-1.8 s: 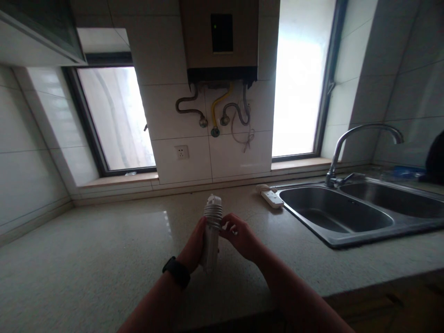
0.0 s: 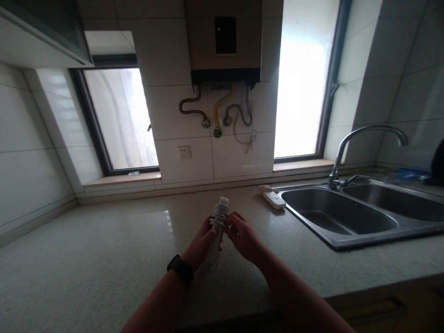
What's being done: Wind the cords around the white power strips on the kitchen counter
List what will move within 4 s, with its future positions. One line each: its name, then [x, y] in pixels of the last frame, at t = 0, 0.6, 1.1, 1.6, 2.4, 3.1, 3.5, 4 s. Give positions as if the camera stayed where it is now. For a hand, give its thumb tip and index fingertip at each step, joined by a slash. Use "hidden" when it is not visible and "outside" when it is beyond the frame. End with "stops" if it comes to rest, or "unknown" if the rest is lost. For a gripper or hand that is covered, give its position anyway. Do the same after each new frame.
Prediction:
white power strip with coiled cord: [217, 233] [220, 232] [221, 239] [223, 246] [225, 251] [217, 245] [216, 239] [219, 235]
left hand: [219, 229]/[218, 216] [215, 221]/[216, 218] [216, 228]/[215, 226] [216, 233]/[219, 231] [215, 242]/[215, 239] [220, 235]/[212, 233] [223, 240]/[222, 227] [226, 240]/[216, 211]
right hand: [224, 228]/[226, 230] [229, 224]/[227, 224] [229, 227]/[227, 228] [228, 231]/[226, 231] [225, 237]/[223, 237] [226, 232]/[222, 232] [220, 232]/[217, 233] [227, 225]/[225, 227]

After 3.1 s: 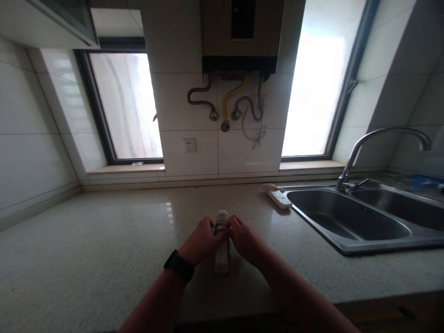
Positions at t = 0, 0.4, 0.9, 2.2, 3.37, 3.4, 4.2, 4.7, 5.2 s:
white power strip with coiled cord: [222, 241] [221, 235] [225, 231] [220, 223] [222, 227] [221, 226] [227, 271] [223, 317] [226, 315]
left hand: [226, 232]/[216, 228] [229, 236]/[228, 223] [233, 237]/[222, 206] [227, 227]/[224, 212] [224, 216]/[226, 222] [225, 217]/[227, 222] [232, 260]/[240, 255] [224, 320]/[239, 304] [217, 303]/[237, 288]
right hand: [231, 229]/[227, 229] [225, 228]/[223, 229] [234, 222]/[232, 224] [228, 223]/[226, 225] [229, 225]/[231, 225] [230, 226]/[232, 225] [240, 261]/[246, 258] [248, 318]/[255, 312] [241, 305]/[236, 279]

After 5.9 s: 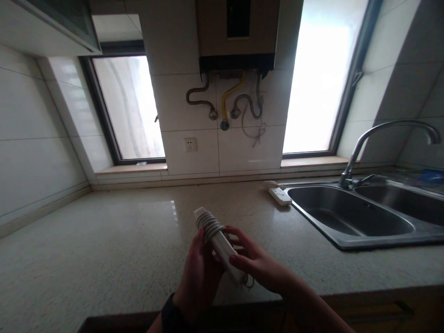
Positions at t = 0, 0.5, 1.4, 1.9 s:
white power strip with coiled cord: [221, 245] [230, 212] [231, 201] [229, 202]
left hand: [205, 226]/[228, 231] [222, 213]/[209, 202] [215, 206]/[221, 208] [209, 201]/[213, 203]
right hand: [229, 259]/[223, 232] [229, 218]/[229, 207] [237, 210]/[252, 184] [236, 212]/[250, 191]

